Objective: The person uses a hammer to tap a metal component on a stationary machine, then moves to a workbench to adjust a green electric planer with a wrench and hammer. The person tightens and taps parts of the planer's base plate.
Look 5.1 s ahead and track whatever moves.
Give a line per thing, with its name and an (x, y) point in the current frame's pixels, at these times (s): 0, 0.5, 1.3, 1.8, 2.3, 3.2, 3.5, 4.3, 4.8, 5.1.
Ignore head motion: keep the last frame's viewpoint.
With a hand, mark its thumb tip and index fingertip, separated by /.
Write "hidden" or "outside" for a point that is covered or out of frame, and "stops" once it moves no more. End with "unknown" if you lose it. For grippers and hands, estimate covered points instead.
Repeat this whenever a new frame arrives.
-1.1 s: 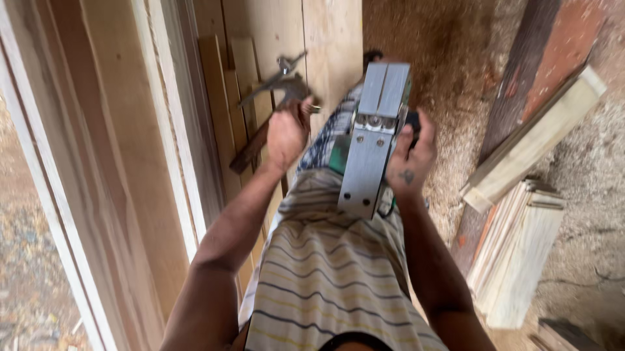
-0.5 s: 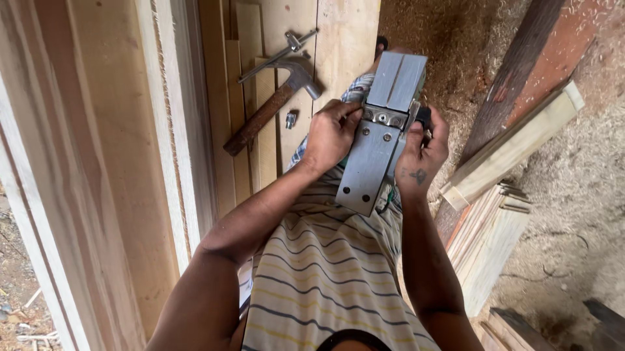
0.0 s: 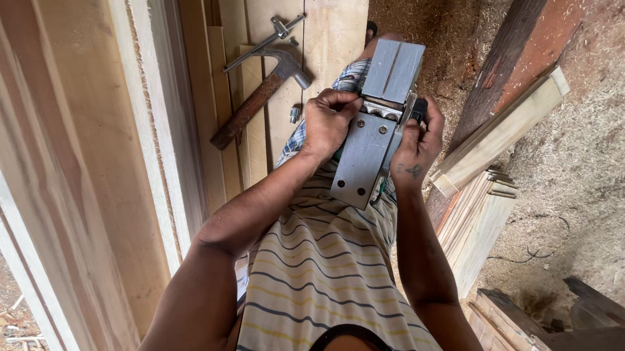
green electric planer with metal base: (377, 125) (379, 125) (380, 126) (378, 125) (380, 125) (376, 123) (372, 120) (367, 114) (368, 117) (365, 119)
claw hammer with wooden handle: (260, 97) (260, 97) (260, 97) (260, 97) (260, 97) (260, 97) (260, 97) (302, 131) (272, 113) (260, 107)
slotted metal planer blade: (383, 102) (384, 104) (384, 105) (384, 105) (385, 106) (386, 103) hidden hidden hidden (367, 98)
left hand: (360, 102)/(358, 99) (359, 101)/(359, 102) (361, 108)/(362, 102) (359, 102)/(361, 101) (360, 105)/(358, 106) (372, 108)/(367, 107) (314, 88)/(300, 72) (330, 123)/(322, 110) (294, 110)/(280, 92) (313, 101)/(310, 86)
right hand: (414, 120)/(425, 98) (416, 124)/(427, 97) (419, 118)/(428, 100) (417, 121)/(426, 100) (417, 123)/(429, 101) (409, 111)/(421, 91) (410, 108)/(420, 93) (397, 94)/(405, 83) (404, 102)/(413, 86) (400, 109)/(409, 88)

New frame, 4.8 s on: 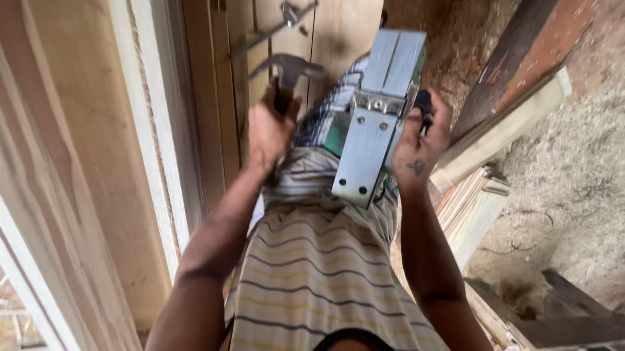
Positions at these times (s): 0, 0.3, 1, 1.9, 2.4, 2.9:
green electric planer with metal base: (377, 118) (374, 119) (378, 119) (385, 121) (389, 127) (387, 129)
slotted metal planer blade: hidden (377, 97) (383, 98) (380, 80) (323, 25) hidden
left hand: (299, 104)/(285, 84) (320, 96)/(318, 81) (360, 97)/(357, 92) (353, 84)/(358, 86) (303, 19)/(299, 21) (302, 28)/(306, 25)
right hand: (416, 105)/(427, 88) (411, 111)/(422, 90) (413, 108)/(428, 88) (426, 124)/(441, 96) (431, 128)/(444, 105) (426, 128)/(438, 110)

